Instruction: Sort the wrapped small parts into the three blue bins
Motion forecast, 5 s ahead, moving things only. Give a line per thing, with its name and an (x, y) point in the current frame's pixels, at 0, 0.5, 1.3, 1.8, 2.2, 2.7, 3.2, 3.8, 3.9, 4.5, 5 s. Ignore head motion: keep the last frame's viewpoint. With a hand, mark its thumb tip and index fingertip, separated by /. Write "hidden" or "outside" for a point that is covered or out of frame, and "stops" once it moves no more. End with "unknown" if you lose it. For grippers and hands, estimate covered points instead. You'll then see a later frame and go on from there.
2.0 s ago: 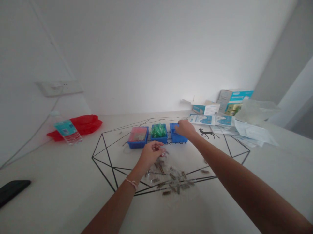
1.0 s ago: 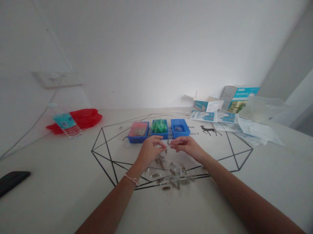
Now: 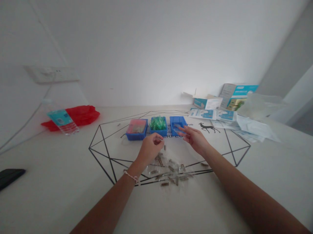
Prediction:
small metal part in clear wrapper: (164, 148) (164, 148) (165, 149) (166, 144) (167, 141) (167, 140) (168, 138) (177, 126) stops
small metal part in clear wrapper: hidden hidden hidden hidden hidden hidden hidden (156, 149) (156, 146) (167, 142) (166, 143)
left hand: (164, 142)/(163, 140) (164, 145)/(165, 144) (168, 153)/(169, 146) (169, 147)/(167, 137) (167, 139)/(164, 137) (167, 143)/(164, 139) (165, 138)/(163, 137) (156, 147)/(156, 146) (155, 145)/(155, 144) (168, 142)/(164, 141) (166, 137)/(165, 141)
right hand: (182, 127)/(182, 126) (173, 144)/(171, 143) (176, 136)/(175, 135) (168, 145)/(170, 146) (170, 143)/(172, 145) (171, 144)/(171, 139) (171, 137)/(173, 139) (178, 131)/(178, 132) (174, 135)/(175, 136) (168, 142)/(170, 145) (169, 142)/(168, 142)

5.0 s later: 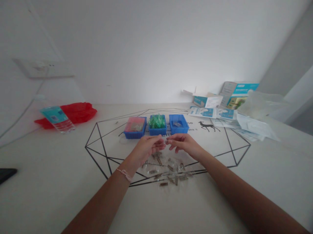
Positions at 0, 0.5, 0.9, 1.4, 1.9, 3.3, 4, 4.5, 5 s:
small metal part in clear wrapper: (165, 142) (166, 140) (176, 124) (177, 124) (177, 124) hidden hidden hidden hidden
small metal part in clear wrapper: hidden hidden hidden (156, 146) (167, 141) (175, 127) (177, 125) stops
small metal part in clear wrapper: hidden hidden hidden hidden hidden (156, 150) (164, 147) (165, 138) (167, 142)
left hand: (165, 136)/(164, 140) (165, 139)/(164, 139) (160, 138)/(160, 137) (156, 146)/(157, 145) (166, 139)/(164, 138) (154, 147)/(150, 146) (164, 139)/(163, 140) (164, 140)/(163, 142) (164, 145)/(165, 139)
right hand: (168, 141)/(167, 141) (168, 141)/(169, 140) (179, 126)/(179, 126) (167, 143)/(168, 143) (167, 141)/(169, 143) (179, 126)/(179, 129) (166, 144)/(166, 145) (168, 140)/(172, 143) (169, 142)/(169, 140)

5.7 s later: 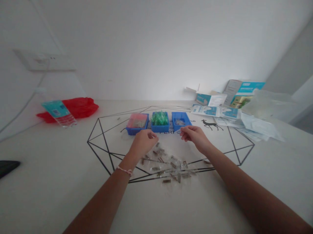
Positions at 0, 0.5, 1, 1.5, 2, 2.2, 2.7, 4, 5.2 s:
small metal part in clear wrapper: (179, 133) (181, 122) (181, 122) (181, 122) (181, 122) (181, 122) hidden hidden hidden
small metal part in clear wrapper: (158, 145) (157, 145) (168, 138) (170, 136) (169, 135) (169, 135) (182, 123) stops
small metal part in clear wrapper: hidden hidden hidden hidden hidden hidden (160, 145) (171, 138) (171, 133)
left hand: (157, 138)/(157, 138) (157, 146)/(158, 140) (171, 143)/(166, 133) (167, 139)/(165, 140) (168, 138)/(164, 135) (167, 134)/(166, 135) (162, 144)/(160, 142) (170, 139)/(168, 140) (168, 134)/(167, 135)
right hand: (179, 127)/(181, 132) (182, 125)/(180, 127) (170, 140)/(171, 140) (173, 137)/(174, 138) (173, 138)/(172, 135) (172, 137)/(172, 135) (184, 123)/(184, 126) (173, 135)/(174, 138) (175, 132)/(175, 134)

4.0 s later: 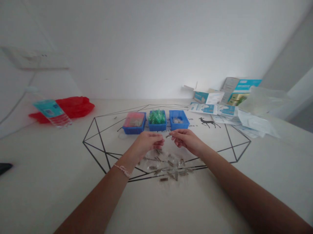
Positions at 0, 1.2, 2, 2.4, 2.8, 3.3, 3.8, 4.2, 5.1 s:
small metal part in clear wrapper: (167, 136) (168, 132) (177, 121) (177, 121) (177, 121) (177, 121) hidden hidden hidden
small metal part in clear wrapper: hidden hidden (159, 142) (164, 139) (166, 137) (165, 136) (173, 135) (177, 121) (177, 121)
small metal part in clear wrapper: hidden hidden hidden hidden (160, 146) (160, 146) (160, 146) (160, 145) (166, 134)
left hand: (166, 138)/(165, 138) (165, 133)/(164, 134) (161, 141)/(160, 142) (165, 133)/(160, 135) (162, 136)/(161, 139) (163, 133)/(162, 135) (162, 139)/(162, 137) (161, 149)/(160, 146) (163, 135)/(162, 137)
right hand: (169, 134)/(171, 137) (171, 130)/(172, 132) (168, 135)/(169, 136) (167, 139)/(167, 139) (168, 135)/(171, 140) (170, 139)/(168, 135) (171, 130)/(174, 135) (181, 120)/(182, 122) (170, 134)/(174, 138)

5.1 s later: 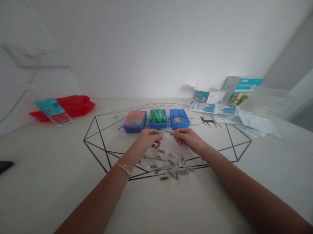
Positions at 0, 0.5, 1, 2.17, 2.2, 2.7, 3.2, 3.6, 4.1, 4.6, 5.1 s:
small metal part in clear wrapper: (167, 133) (167, 135) (178, 120) (178, 119) (178, 119) (178, 119) (178, 119) hidden hidden hidden hidden
small metal part in clear wrapper: hidden (158, 147) (158, 147) (167, 134) (167, 134) (166, 134) (169, 134) (176, 121) stops
small metal part in clear wrapper: (161, 151) (161, 151) (161, 151) (161, 151) (161, 151) (161, 151) (161, 151) (161, 151) (162, 151) (162, 151) (168, 135)
left hand: (164, 134)/(163, 136) (166, 135)/(164, 134) (162, 138)/(162, 136) (167, 135)/(163, 129) (167, 135)/(163, 130) (163, 136)/(162, 130) (166, 134)/(164, 133) (166, 143)/(165, 140) (162, 148)/(165, 144) (160, 145)/(162, 147) (165, 133)/(162, 133)
right hand: (170, 133)/(174, 137) (170, 137)/(169, 133) (180, 121)/(180, 122) (169, 135)/(171, 137) (170, 134)/(172, 137) (171, 137)/(168, 133) (169, 131)/(173, 135) (182, 119)/(182, 118) (170, 136)/(170, 137) (168, 145)/(168, 148) (169, 136)/(172, 138)

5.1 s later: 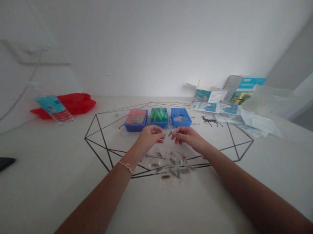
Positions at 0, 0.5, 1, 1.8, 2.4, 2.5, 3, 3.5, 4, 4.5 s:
small metal part in clear wrapper: (170, 133) (169, 136) (169, 131) (179, 118) (179, 118) (179, 118) (179, 118) (179, 118) (179, 118) hidden
small metal part in clear wrapper: hidden hidden hidden (173, 154) (171, 147) (169, 141) (169, 133) (168, 131) (167, 133) (176, 122)
left hand: (167, 132)/(163, 131) (165, 134)/(164, 136) (167, 136)/(166, 132) (176, 152)/(172, 147) (172, 145)/(170, 146) (170, 139)/(168, 140) (169, 135)/(165, 132) (166, 133)/(164, 132) (168, 134)/(160, 121) (172, 139)/(169, 138)
right hand: (171, 134)/(173, 137) (170, 134)/(173, 138) (172, 135)/(169, 128) (180, 126)/(186, 130) (176, 129)/(176, 130) (172, 136)/(172, 138) (172, 135)/(173, 135) (172, 133)/(173, 136) (173, 133)/(171, 129) (178, 123)/(178, 126)

